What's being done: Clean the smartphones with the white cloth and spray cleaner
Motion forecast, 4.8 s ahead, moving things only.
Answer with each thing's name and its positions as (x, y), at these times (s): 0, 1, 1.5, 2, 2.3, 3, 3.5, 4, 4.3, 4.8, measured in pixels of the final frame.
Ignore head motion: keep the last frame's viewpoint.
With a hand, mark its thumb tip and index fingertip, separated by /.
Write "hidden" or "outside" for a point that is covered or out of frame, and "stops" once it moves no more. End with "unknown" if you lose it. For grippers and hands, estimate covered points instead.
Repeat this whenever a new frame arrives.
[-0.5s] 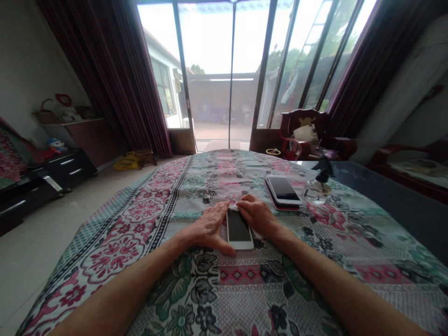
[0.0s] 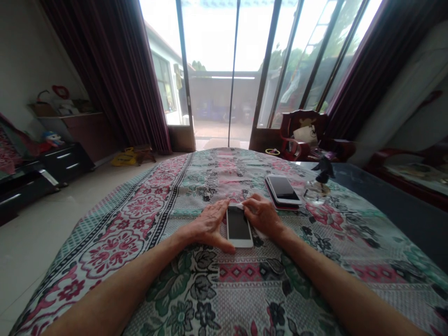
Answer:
white cloth: (240, 205) (243, 217) (239, 205) (240, 211) (234, 209) (236, 211) (231, 209) (228, 209) (227, 206) (228, 210)
left hand: (231, 253)/(231, 201) (234, 255)/(231, 201) (233, 254)/(231, 201) (233, 255)/(230, 201) (232, 253)/(230, 200) (226, 240)/(227, 197) stops
right hand: (246, 206)/(242, 207) (247, 217)/(244, 219) (245, 205)/(242, 207) (245, 211)/(242, 214) (238, 209)/(237, 213) (242, 212)/(236, 212) (236, 210)/(234, 215) (234, 210)/(231, 213) (233, 206)/(231, 210) (234, 211)/(230, 214)

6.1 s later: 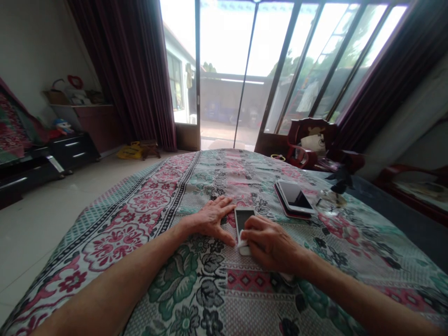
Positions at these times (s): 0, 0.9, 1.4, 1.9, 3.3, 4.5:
white cloth: (242, 242) (242, 232) (243, 227) (247, 227) (238, 227) (248, 215)
right hand: (250, 241)/(242, 245) (250, 235)/(242, 236) (247, 228)/(242, 231) (255, 227)/(245, 227) (253, 231)/(242, 234) (260, 220)/(252, 222)

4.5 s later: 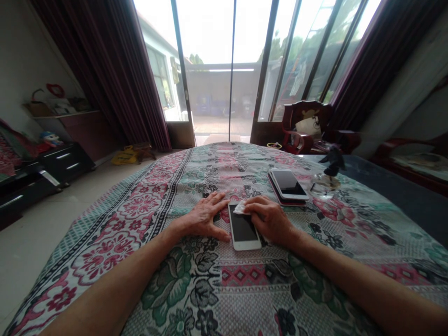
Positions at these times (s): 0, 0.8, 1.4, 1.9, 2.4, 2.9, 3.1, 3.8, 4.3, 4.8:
white cloth: (240, 208) (241, 211) (246, 238) (242, 204) (244, 208) (249, 221) (251, 231) (257, 241) (254, 241) (235, 243)
right hand: (253, 212)/(244, 215) (254, 214)/(246, 217) (257, 235)/(255, 243) (254, 210)/(244, 210) (249, 209)/(243, 209) (255, 222)/(249, 226) (258, 232)/(251, 235) (264, 247)/(255, 248) (262, 248)/(253, 249) (241, 247)/(235, 249)

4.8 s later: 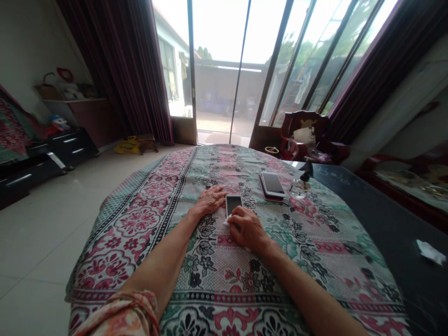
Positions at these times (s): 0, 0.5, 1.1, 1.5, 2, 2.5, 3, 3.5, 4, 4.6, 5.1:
white cloth: (228, 220) (234, 218) (234, 213) (238, 209) (236, 213) (243, 212) (241, 215) (241, 216) (237, 203) (240, 218) (238, 198)
right hand: (232, 224)/(228, 224) (239, 223)/(234, 223) (238, 217)/(233, 216) (242, 214)/(236, 212) (242, 216)/(236, 216) (249, 214)/(244, 213) (248, 220)/(242, 218) (248, 220)/(242, 219) (242, 203)/(239, 205) (246, 217)/(241, 220) (240, 199)/(238, 202)

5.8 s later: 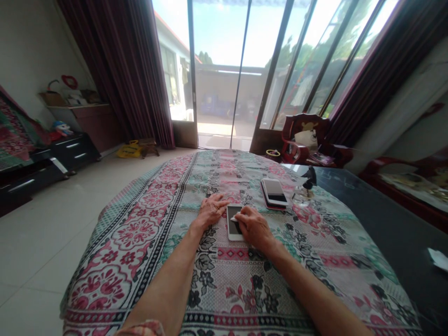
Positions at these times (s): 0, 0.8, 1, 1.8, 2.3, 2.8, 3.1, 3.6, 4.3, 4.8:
white cloth: (234, 217) (237, 212) (225, 219) (239, 210) (236, 215) (227, 219) (240, 215) (236, 218) (233, 219) (238, 227)
white smartphone: (236, 223) (236, 223) (236, 225) (241, 231) stops
left hand: (225, 207)/(229, 203) (226, 207)/(229, 204) (225, 208)/(229, 205) (226, 216)/(229, 214) stops
right hand: (240, 220)/(236, 221) (239, 213)/(237, 216) (230, 220)/(230, 223) (239, 212)/(239, 215) (236, 215)/(235, 218) (233, 221)/(232, 222) (240, 218)/(239, 221) (239, 221)/(239, 224) (237, 222)/(236, 226) (244, 228)/(242, 232)

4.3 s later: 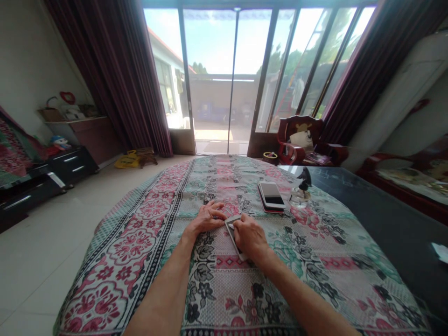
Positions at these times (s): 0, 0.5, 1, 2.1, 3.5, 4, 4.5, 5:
white cloth: (231, 225) (236, 233) (242, 228) (238, 234) (240, 231) (238, 227) (232, 227) (243, 238)
white smartphone: (239, 237) (239, 237) (239, 237) (239, 237) (237, 228) stops
left hand: (223, 224)/(226, 220) (223, 223)/(227, 221) (224, 223)/(227, 220) (224, 224)/(226, 220) (227, 229)/(228, 209) stops
right hand: (235, 228)/(234, 233) (242, 234)/(241, 239) (246, 231)/(246, 235) (245, 235)/(243, 240) (244, 231)/(240, 234) (242, 229)/(241, 235) (238, 229)/(236, 234) (247, 239)/(246, 246)

